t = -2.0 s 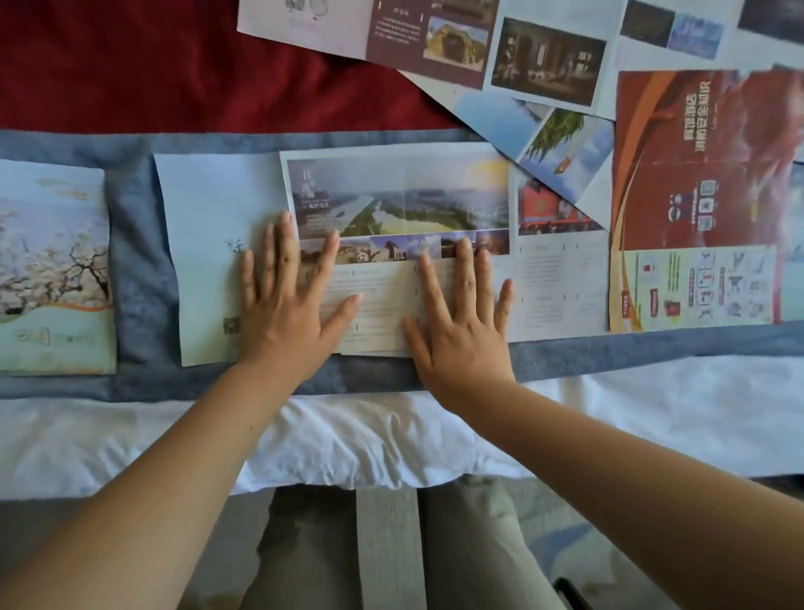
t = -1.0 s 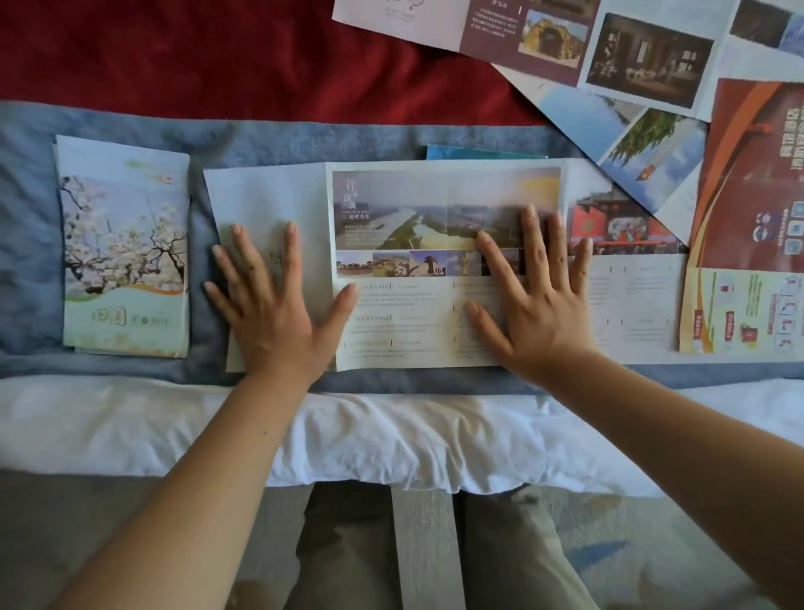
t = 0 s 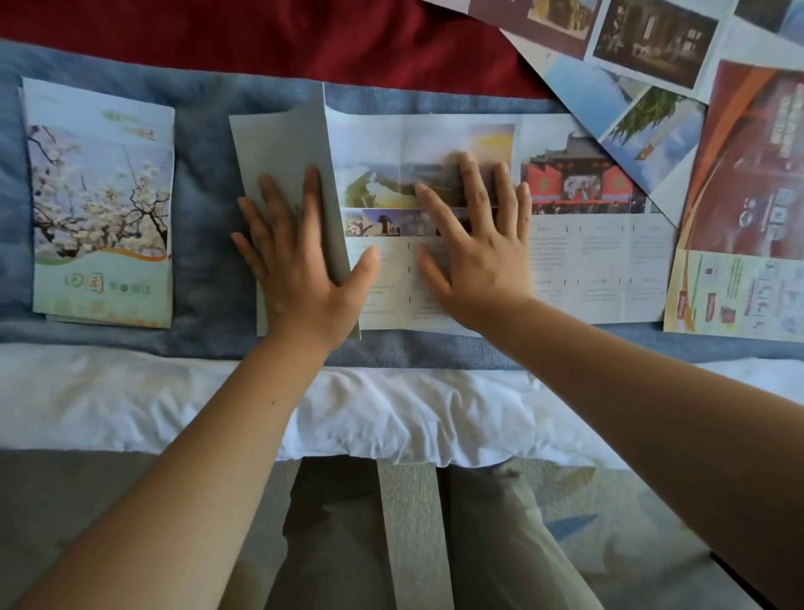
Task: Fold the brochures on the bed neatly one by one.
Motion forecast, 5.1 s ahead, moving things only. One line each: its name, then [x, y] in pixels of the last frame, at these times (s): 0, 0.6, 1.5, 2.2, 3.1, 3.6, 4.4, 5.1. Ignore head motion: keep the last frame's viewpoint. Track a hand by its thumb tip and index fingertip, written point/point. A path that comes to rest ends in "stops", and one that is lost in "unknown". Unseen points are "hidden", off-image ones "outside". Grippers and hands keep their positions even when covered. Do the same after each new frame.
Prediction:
pale green brochure with horse statue cover: [452, 224] [486, 228] [541, 226] [477, 228] [409, 234] [406, 233] [484, 238] [529, 239]
left hand: [376, 245]/[306, 170] [405, 245]/[333, 170] [532, 252]/[478, 186] [399, 266]/[359, 202] [289, 250]/[245, 192] [289, 236]/[217, 185] [433, 248]/[364, 185] [523, 255]/[460, 184]
right hand: [423, 244]/[430, 181] [590, 257]/[610, 199] [583, 262]/[608, 208] [529, 276]/[555, 216] [417, 280]/[432, 219] [482, 265]/[497, 208] [568, 248]/[569, 199] [576, 257]/[591, 207]

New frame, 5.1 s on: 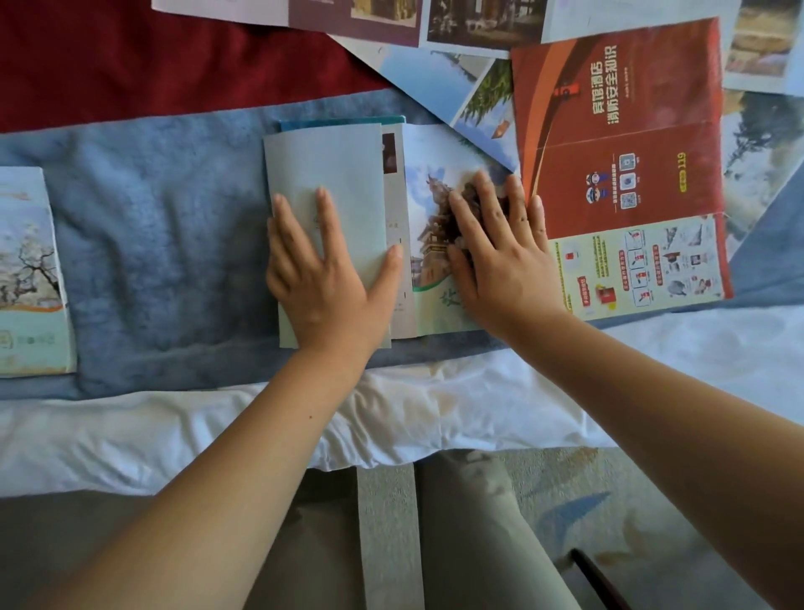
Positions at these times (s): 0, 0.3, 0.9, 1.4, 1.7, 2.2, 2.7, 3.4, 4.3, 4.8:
pale green brochure with horse statue cover: [402, 230] [409, 229] [316, 235] [273, 235] [264, 231] [213, 226] [171, 194] [227, 225] [35, 265] [1, 265]
left hand: [393, 248]/[315, 189] [413, 251]/[348, 200] [320, 259]/[256, 204] [259, 272]/[208, 219] [244, 252]/[200, 199] [208, 234]/[170, 172] [143, 230]/[134, 174] [213, 268]/[185, 224] outside outside
right hand: [457, 240]/[465, 187] [458, 238]/[467, 187] [368, 254]/[373, 196] [325, 241]/[331, 181] [301, 237]/[321, 176] [220, 237]/[225, 171] [167, 237]/[172, 161] [234, 263]/[235, 211] [81, 311]/[58, 254] [41, 328]/[37, 261]

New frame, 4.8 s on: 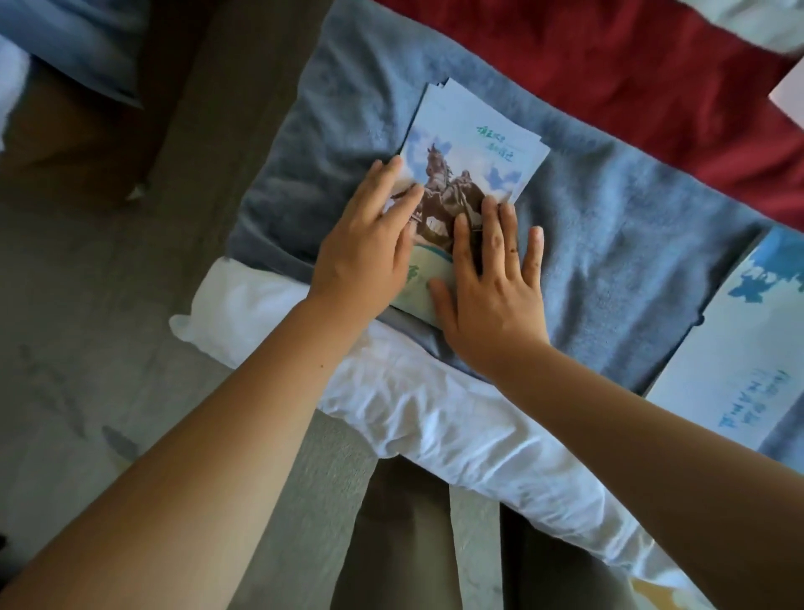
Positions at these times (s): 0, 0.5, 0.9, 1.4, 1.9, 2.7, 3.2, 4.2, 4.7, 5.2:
pale green brochure with horse statue cover: [455, 205] [456, 199] [456, 200] [432, 210] stops
red fire safety brochure: outside outside outside outside outside outside outside [753, 366] [759, 374] [778, 380]
white and teal brochure sleeve: [744, 340] [744, 340] [744, 340] [744, 340] [728, 334] [726, 222] stops
left hand: [404, 220]/[416, 183] [421, 284]/[429, 186] [429, 288]/[428, 188] [499, 265]/[484, 221] [781, 439]/outside outside outside [722, 373]/[735, 306] [759, 385]/[747, 299] outside/[781, 323]
right hand: [438, 274]/[473, 216] [433, 277]/[471, 179] [440, 267]/[467, 181] [566, 287]/[561, 224] [801, 389]/outside outside outside outside outside outside

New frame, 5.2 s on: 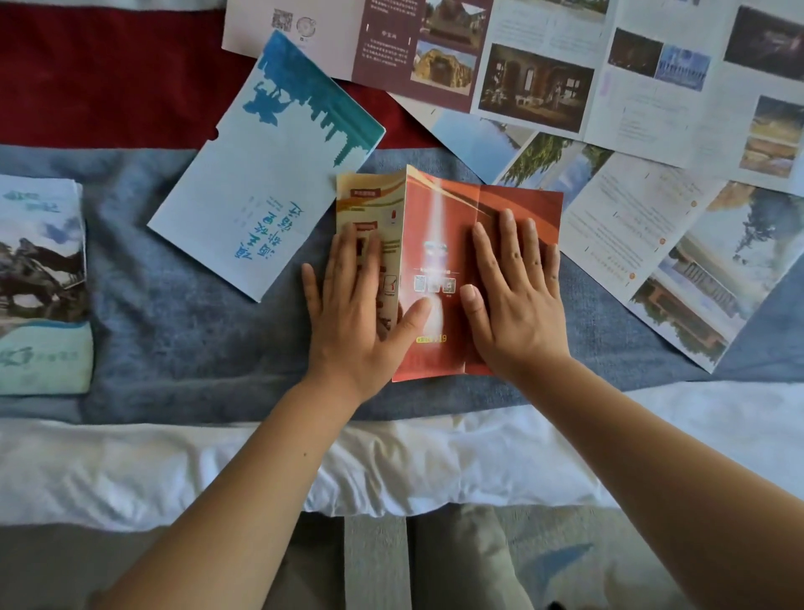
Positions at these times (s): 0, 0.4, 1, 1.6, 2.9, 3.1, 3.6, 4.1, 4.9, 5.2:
red fire safety brochure: [442, 274] [463, 269] [418, 274] [391, 272] [206, 265] [108, 268] [9, 284] [29, 271] [24, 287] [24, 287]
left hand: [423, 297]/[371, 234] [418, 272]/[413, 223] [363, 302]/[344, 249] [382, 297]/[345, 248] [194, 313]/[178, 262] [75, 318]/[69, 266] outside [34, 332]/outside [146, 246]/[90, 168] [378, 190]/[341, 96]
right hand: [469, 280]/[488, 225] [452, 282]/[472, 224] [452, 269]/[466, 222] [407, 269]/[416, 215] [227, 308]/[229, 250] [167, 322]/[135, 247] [60, 343]/[50, 259] [64, 340]/[28, 243] [205, 224]/[152, 146] [424, 152]/[427, 46]

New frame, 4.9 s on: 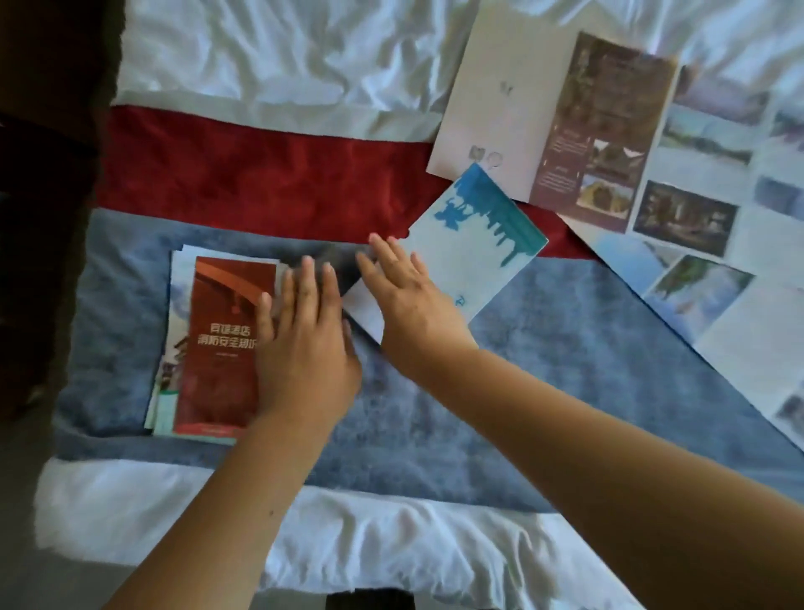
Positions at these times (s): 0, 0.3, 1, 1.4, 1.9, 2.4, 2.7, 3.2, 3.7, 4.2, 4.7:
beige brochure with wine jar cover: [747, 176] outside outside outside [731, 350] [617, 402] [607, 407] [622, 410] [777, 406] [794, 391] [690, 377]
left hand: [345, 326]/[319, 261] [545, 295]/[526, 218] [524, 270]/[508, 222] [512, 301]/[465, 250] [466, 346]/[411, 295] [422, 397]/[367, 341] [389, 391]/[333, 338] [415, 399]/[346, 341] [551, 408]/[512, 334] [604, 386]/[588, 325] [525, 379]/[509, 322]
right hand: [392, 310]/[363, 244] [581, 263]/[598, 183] [599, 224]/[624, 167] [583, 316]/[585, 267] [517, 403]/[507, 359] [541, 407]/[550, 348] [581, 395]/[600, 337] [576, 393]/[598, 337] [634, 397]/[642, 345] [740, 414]/[770, 358] [645, 403]/[665, 343]

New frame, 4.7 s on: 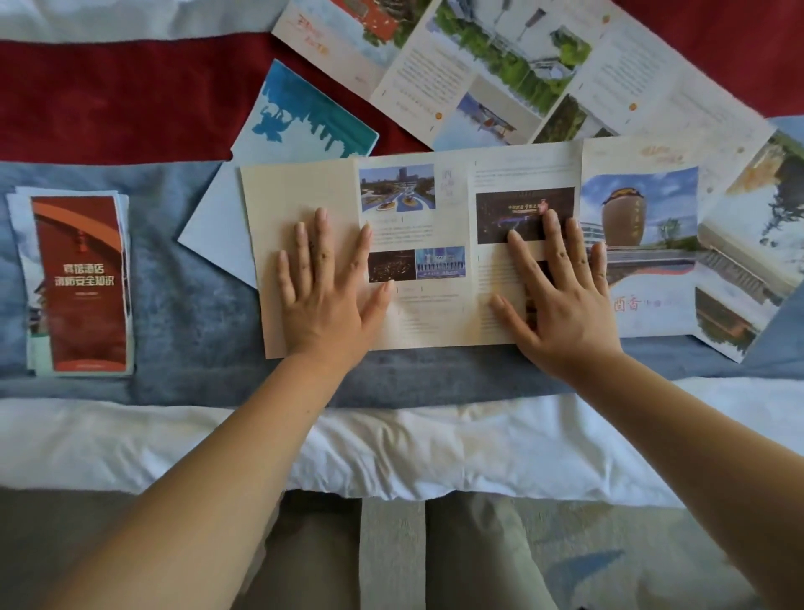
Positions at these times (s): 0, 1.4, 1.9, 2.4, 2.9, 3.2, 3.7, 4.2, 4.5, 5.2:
beige brochure with wine jar cover: [474, 248] [327, 244] [347, 245] [418, 232] [479, 227] [479, 227] [452, 216] [298, 217] [301, 212] [114, 236]
left hand: [383, 285]/[360, 228] [313, 294]/[200, 224] [289, 292]/[183, 247] [341, 287]/[295, 208] [486, 279]/[428, 207] [489, 282]/[426, 206] [445, 256]/[411, 204] [281, 284]/[257, 227] [297, 284]/[273, 228] [71, 307]/[56, 259]
right hand: [500, 294]/[520, 230] [393, 276]/[413, 213] [349, 312]/[352, 251] [434, 280]/[452, 218] [521, 283]/[532, 220] [508, 267]/[536, 212] [451, 264]/[463, 208] [327, 294]/[325, 233] [321, 289]/[327, 234] [158, 328]/[149, 269]

